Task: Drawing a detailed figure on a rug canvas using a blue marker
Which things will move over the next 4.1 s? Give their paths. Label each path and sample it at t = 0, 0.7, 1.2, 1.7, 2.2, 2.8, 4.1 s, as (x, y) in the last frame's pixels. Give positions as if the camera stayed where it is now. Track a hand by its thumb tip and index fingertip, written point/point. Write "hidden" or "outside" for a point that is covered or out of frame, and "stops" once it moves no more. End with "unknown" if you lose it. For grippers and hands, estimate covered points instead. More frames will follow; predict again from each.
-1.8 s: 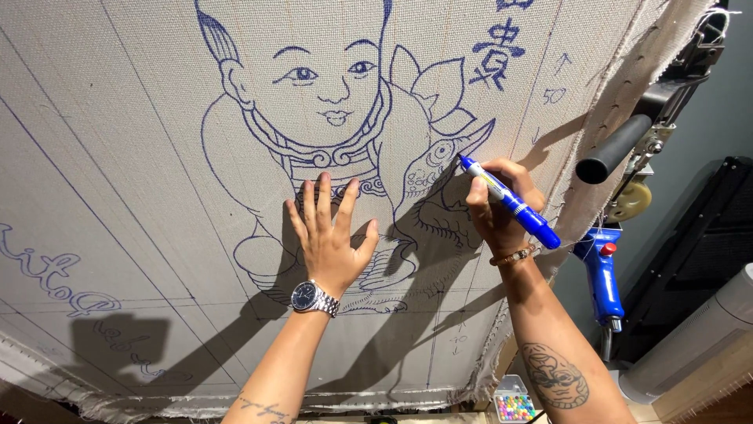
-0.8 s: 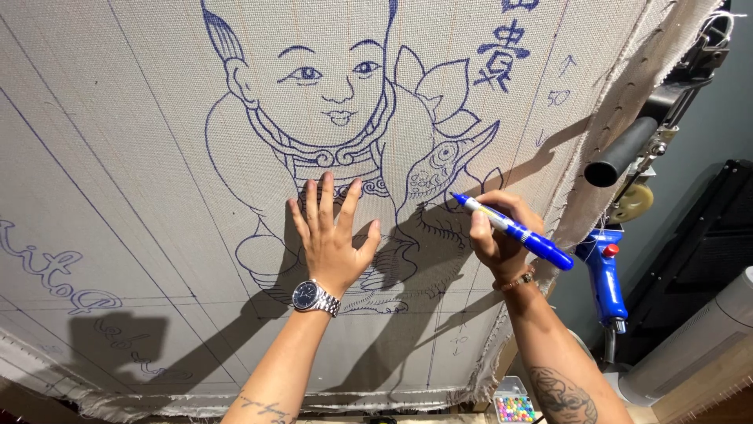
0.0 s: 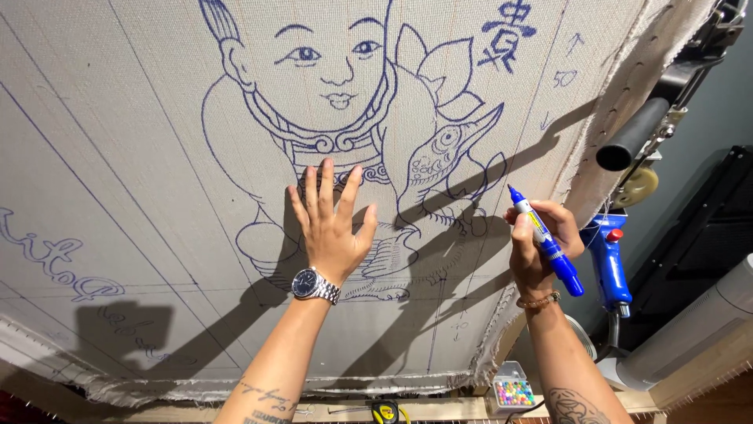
blue marker: (546, 239) (452, 290) (421, 294) (412, 292) (406, 291) (404, 288) (398, 287)
left hand: (373, 207)/(361, 169) (335, 242)/(309, 209) (333, 265)/(289, 228) (329, 265)/(284, 226) (331, 267)/(285, 233) (329, 266)/(285, 233) unknown
right hand: (520, 212)/(530, 204) (426, 274)/(430, 263) (401, 275)/(405, 263) (397, 274)/(404, 261) (393, 270)/(403, 258) (390, 265)/(403, 254) (384, 267)/(393, 256)

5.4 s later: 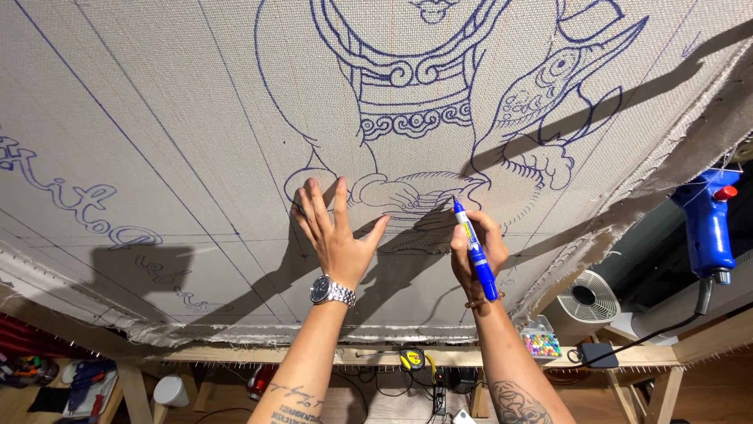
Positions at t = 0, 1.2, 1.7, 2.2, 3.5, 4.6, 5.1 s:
right hand: (462, 228)/(468, 218) (447, 224)/(455, 212) (444, 225)/(449, 214) (458, 233)/(465, 220) (448, 227)/(455, 215) (457, 237)/(464, 226) (457, 233)/(465, 222)

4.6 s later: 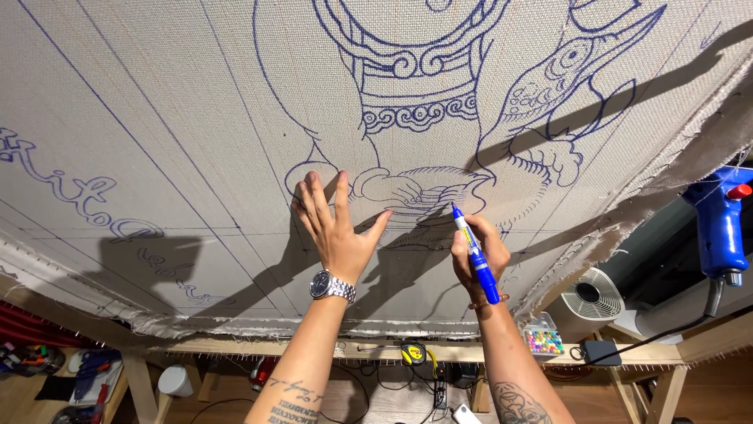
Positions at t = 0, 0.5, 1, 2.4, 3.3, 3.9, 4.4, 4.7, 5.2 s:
blue marker: (475, 253) (476, 251) (469, 249) (466, 250) (477, 256) (472, 254) (467, 253) (464, 253) (460, 254)
right hand: (461, 233)/(467, 222) (461, 229)/(469, 218) (452, 227)/(458, 215) (449, 228)/(453, 217) (466, 235)/(470, 223) (459, 233)/(466, 222) (452, 233)/(458, 221) (448, 232)/(452, 220) (440, 234)/(444, 221)

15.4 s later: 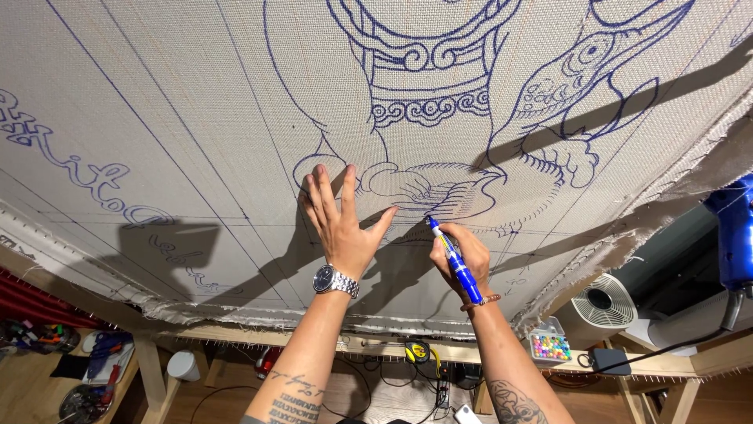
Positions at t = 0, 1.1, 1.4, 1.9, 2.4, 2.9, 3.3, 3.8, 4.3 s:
blue marker: (455, 259) (498, 279) (531, 287) (570, 283) (558, 278) (532, 262) (473, 260) (470, 245) (464, 241)
left hand: (395, 210)/(351, 169) (384, 213)/(346, 176) (372, 228)/(340, 196) (379, 266)/(378, 262) (382, 273)/(377, 279) (398, 221)/(395, 212) (401, 196)/(416, 159) (402, 186)/(417, 154) (400, 181)/(416, 149)
right hand: (437, 237)/(438, 228) (476, 257)/(476, 244) (515, 261)/(509, 253) (551, 254)/(543, 248) (531, 243)/(534, 234) (514, 224)/(524, 221) (461, 219)/(476, 216) (455, 208)/(469, 205) (450, 205)/(464, 203)

